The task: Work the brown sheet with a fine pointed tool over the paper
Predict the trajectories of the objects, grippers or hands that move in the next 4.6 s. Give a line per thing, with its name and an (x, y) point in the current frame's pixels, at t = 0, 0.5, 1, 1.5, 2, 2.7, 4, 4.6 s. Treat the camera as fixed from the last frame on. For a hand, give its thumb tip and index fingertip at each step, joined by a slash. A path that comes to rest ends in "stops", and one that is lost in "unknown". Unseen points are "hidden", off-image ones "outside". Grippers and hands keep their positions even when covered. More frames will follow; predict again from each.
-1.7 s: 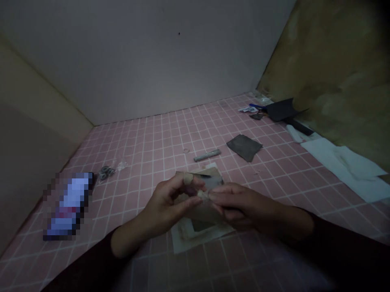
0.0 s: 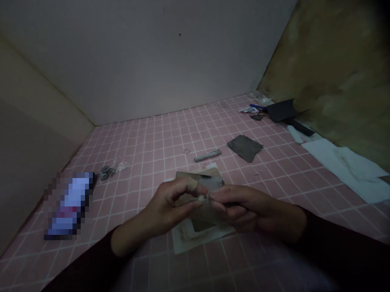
right hand: (211, 197)/(222, 210) (209, 204)/(213, 214) (215, 199)/(225, 209) (209, 203)/(221, 216) (213, 200)/(226, 213) (211, 198)/(226, 211) (210, 207)/(229, 222) (213, 199)/(227, 211)

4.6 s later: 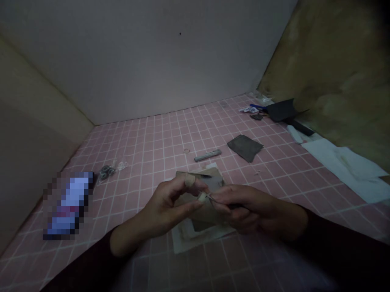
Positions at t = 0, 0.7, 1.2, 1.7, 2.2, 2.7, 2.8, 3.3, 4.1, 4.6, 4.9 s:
right hand: (213, 199)/(227, 211) (207, 205)/(221, 218) (211, 204)/(229, 218) (207, 203)/(224, 219) (211, 202)/(228, 217) (208, 202)/(225, 219) (210, 196)/(226, 214) (210, 203)/(227, 221) (215, 198)/(227, 210) (208, 206)/(219, 217) (208, 198)/(224, 215)

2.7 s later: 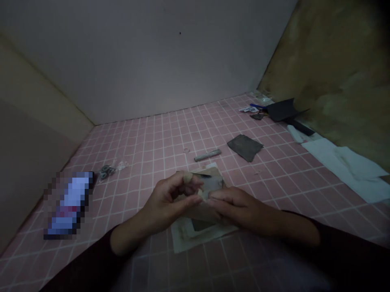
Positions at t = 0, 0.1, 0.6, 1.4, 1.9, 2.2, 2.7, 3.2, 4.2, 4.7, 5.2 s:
small pale ring: (200, 193) (200, 195) (202, 197) (201, 196) (200, 193) (201, 194) (202, 197) (202, 196) (200, 206) (203, 198) (203, 201)
left hand: (201, 199)/(200, 188) (201, 201)/(200, 189) (201, 204)/(204, 192) (198, 201)/(203, 192) (203, 200)/(199, 189) (200, 200)/(200, 188) (200, 202)/(205, 192) (202, 202)/(202, 190) (198, 190)/(198, 188) (208, 203)/(206, 197) (203, 205)/(203, 205)
right hand: (208, 202)/(225, 218) (210, 196)/(225, 213) (210, 203)/(226, 220) (214, 198)/(226, 209) (208, 205)/(218, 217) (208, 198)/(224, 215) (210, 202)/(227, 218) (207, 203)/(225, 219) (208, 210)/(219, 222) (209, 206)/(208, 213) (211, 199)/(223, 210)

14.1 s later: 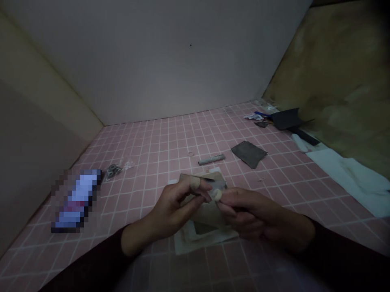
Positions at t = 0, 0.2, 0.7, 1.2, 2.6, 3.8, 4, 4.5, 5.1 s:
small pale ring: (216, 195) (212, 194) (208, 202) (208, 199) (207, 200) (207, 201) (208, 198) (207, 201) (208, 196)
thin dark pointed tool: (222, 203) (219, 200) (218, 206) hidden (216, 201) (214, 203) (212, 198) (217, 201) (217, 203)
left hand: (203, 199)/(210, 190) (202, 197)/(208, 185) (210, 208)/(209, 203) (208, 204)/(207, 201) (207, 202)/(207, 200) (207, 204)/(209, 202) (207, 199)/(209, 197) (207, 204)/(209, 203) (207, 198)/(205, 196)
right hand: (218, 198)/(232, 213) (214, 192)/(227, 211) (212, 200)/(225, 216) (213, 210)/(223, 223) (215, 198)/(226, 212) (214, 202)/(228, 218) (212, 208)/(220, 221) (216, 199)/(225, 211) (214, 209)/(216, 218)

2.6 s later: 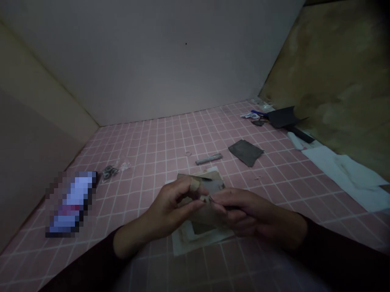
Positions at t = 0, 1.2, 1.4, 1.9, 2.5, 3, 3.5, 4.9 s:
right hand: (212, 198)/(223, 211) (211, 202)/(225, 217) (209, 208)/(217, 221) (213, 199)/(222, 211) (212, 209)/(213, 218) (213, 202)/(226, 216) (212, 208)/(218, 219) (217, 210)/(210, 211)

